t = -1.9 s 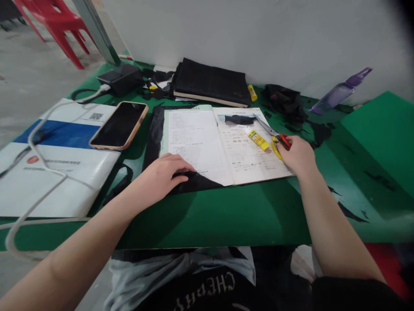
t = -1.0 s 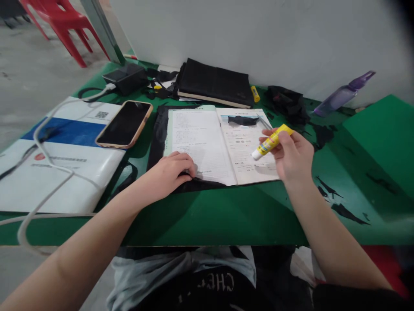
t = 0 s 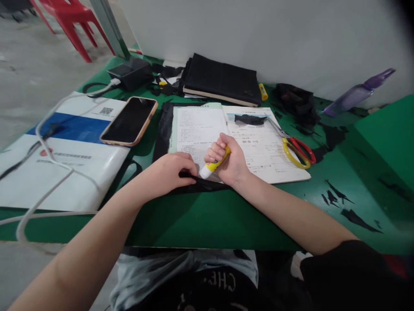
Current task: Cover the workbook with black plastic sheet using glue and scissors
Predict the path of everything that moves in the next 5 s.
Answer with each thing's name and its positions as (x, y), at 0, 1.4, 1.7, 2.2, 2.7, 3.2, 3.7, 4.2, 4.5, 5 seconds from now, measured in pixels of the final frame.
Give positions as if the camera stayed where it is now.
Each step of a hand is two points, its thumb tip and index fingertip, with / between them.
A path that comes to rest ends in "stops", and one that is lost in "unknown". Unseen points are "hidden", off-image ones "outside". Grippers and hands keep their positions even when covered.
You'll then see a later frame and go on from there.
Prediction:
yellow glue stick: (215, 162) (212, 174) (222, 172) (250, 126) (257, 135) stops
black plastic cover sheet: (197, 185) (195, 186) (198, 186) (200, 184) (199, 184) (199, 182) (198, 185) (208, 182) stops
left hand: (196, 181)/(194, 180) (197, 177)/(193, 177) (197, 178)/(192, 177) (197, 180)/(194, 175) (195, 177)/(193, 175) (195, 176)/(195, 169) (225, 184)/(224, 181) (221, 184)/(217, 183) (222, 185)/(217, 186) (222, 183)/(223, 182)
right hand: (218, 132)/(225, 149) (194, 165)/(204, 172) (202, 170)/(215, 172) (251, 130)/(249, 121) (220, 188)/(227, 180) (225, 188)/(229, 188) (225, 187)/(229, 187) (226, 188)/(229, 188) (258, 151)/(253, 148) (262, 142)/(262, 137)

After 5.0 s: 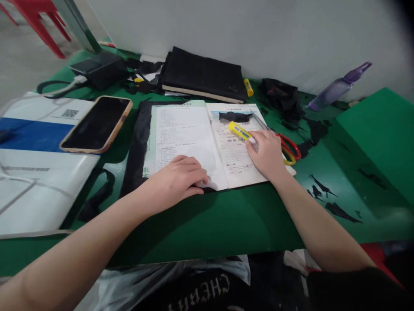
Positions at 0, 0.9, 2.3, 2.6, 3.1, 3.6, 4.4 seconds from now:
yellow glue stick: (242, 133) (221, 169) (218, 176) (253, 155) (251, 141) stops
black plastic cover sheet: (188, 188) (177, 191) (180, 190) (184, 188) (185, 187) (186, 186) (152, 189)
left hand: (205, 188)/(206, 186) (204, 189)/(196, 187) (203, 189)/(192, 186) (203, 191)/(191, 188) (202, 189)/(192, 186) (202, 188)/(191, 185) (210, 202)/(211, 186)
right hand: (247, 141)/(247, 135) (207, 185)/(209, 172) (206, 186)/(212, 186) (236, 160)/(238, 144) (254, 145)/(244, 130) (224, 208)/(223, 211) (224, 198)/(225, 205)

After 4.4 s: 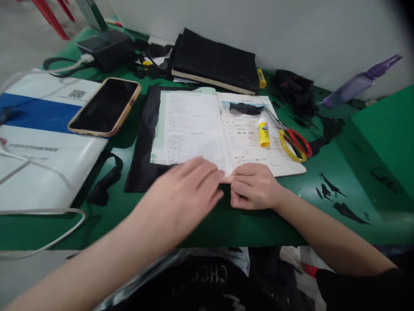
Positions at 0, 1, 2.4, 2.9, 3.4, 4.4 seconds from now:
black plastic cover sheet: (162, 175) (177, 176) (175, 177) (168, 177) (163, 178) (159, 177)
left hand: (222, 192)/(222, 176) (204, 233)/(205, 187) (155, 188)/(161, 167) (166, 165)/(163, 166) (166, 165)/(160, 169) (145, 153)/(147, 151)
right hand: (233, 190)/(233, 197) (236, 186)/(227, 192) (201, 219)/(203, 190) (174, 208)/(168, 201) (176, 197)/(169, 193) (177, 193)/(171, 191)

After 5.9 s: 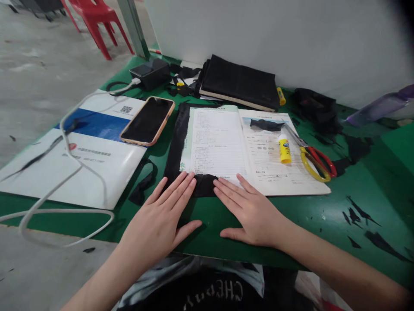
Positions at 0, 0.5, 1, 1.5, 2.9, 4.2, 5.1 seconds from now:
right hand: (220, 236)/(215, 191) (221, 238)/(215, 190) (234, 206)/(225, 177) (235, 191)/(223, 178) (205, 178)/(196, 166) (209, 175)/(205, 167) (214, 175)/(205, 167)

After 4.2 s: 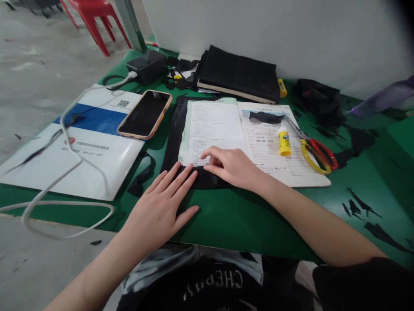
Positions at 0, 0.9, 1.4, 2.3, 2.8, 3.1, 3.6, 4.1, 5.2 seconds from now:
left hand: (198, 207)/(197, 173) (197, 209)/(203, 178) (206, 214)/(205, 181) unknown
right hand: (206, 167)/(203, 160) (212, 166)/(203, 159) (216, 166)/(206, 163) (226, 152)/(221, 146) (238, 184)/(225, 180) (238, 184)/(230, 181) (241, 184)/(233, 183) (239, 182)/(240, 187) (238, 184)/(242, 183)

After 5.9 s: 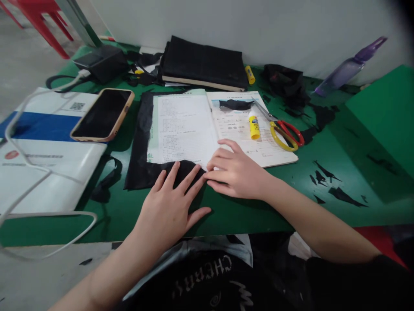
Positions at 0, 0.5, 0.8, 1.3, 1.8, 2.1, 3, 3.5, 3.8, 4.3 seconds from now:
red and yellow scissors: (277, 126) (277, 126) (277, 126) (279, 123) (278, 122) (294, 102) (297, 100) (288, 103) (286, 104) (289, 115)
black plastic cover sheet: (171, 172) (170, 172) (181, 170) (181, 170) (181, 170) (181, 170) (181, 170) (181, 170) (181, 170) (172, 148)
left hand: (209, 209)/(206, 176) (208, 209)/(208, 176) (206, 211)/(207, 177) (179, 194)/(174, 161) (187, 187)/(182, 160) (196, 178)/(201, 161) (213, 172)/(211, 176) (218, 214)/(222, 196) (210, 220)/(205, 189) (186, 195)/(166, 153)
right hand: (211, 179)/(207, 178) (233, 163)/(236, 168) (269, 126)/(273, 116) (281, 126)/(291, 128) (280, 129)/(286, 127) (290, 118)/(298, 112) (281, 114)/(289, 107) (274, 118)/(283, 111) (276, 120)/(288, 117) (278, 123)/(286, 128)

